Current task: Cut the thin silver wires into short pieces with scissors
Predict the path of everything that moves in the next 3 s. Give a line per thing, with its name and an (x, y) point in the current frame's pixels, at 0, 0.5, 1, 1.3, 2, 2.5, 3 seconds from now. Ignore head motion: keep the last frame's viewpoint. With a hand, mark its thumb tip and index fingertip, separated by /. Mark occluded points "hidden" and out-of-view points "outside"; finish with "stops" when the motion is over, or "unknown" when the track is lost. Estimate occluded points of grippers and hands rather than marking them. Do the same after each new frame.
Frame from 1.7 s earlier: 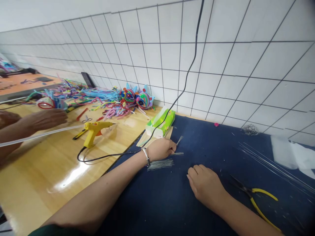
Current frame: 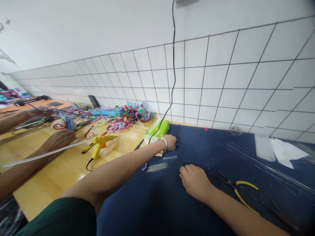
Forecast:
small bunch of short silver wires: (176, 146) (182, 153) (179, 164) (168, 157) (171, 157) (177, 153) (179, 166)
left hand: (176, 145)/(176, 142) (180, 156)/(181, 157) (179, 165)/(180, 165) (165, 154)/(165, 156) (167, 154)/(167, 156) (175, 158)/(177, 158) (179, 169)/(179, 171)
right hand: (183, 175)/(184, 177) (188, 158)/(185, 155) (182, 163)/(181, 164) (184, 161)/(183, 163) (184, 163)/(183, 165) (185, 159)/(184, 161) (182, 166)/(181, 167)

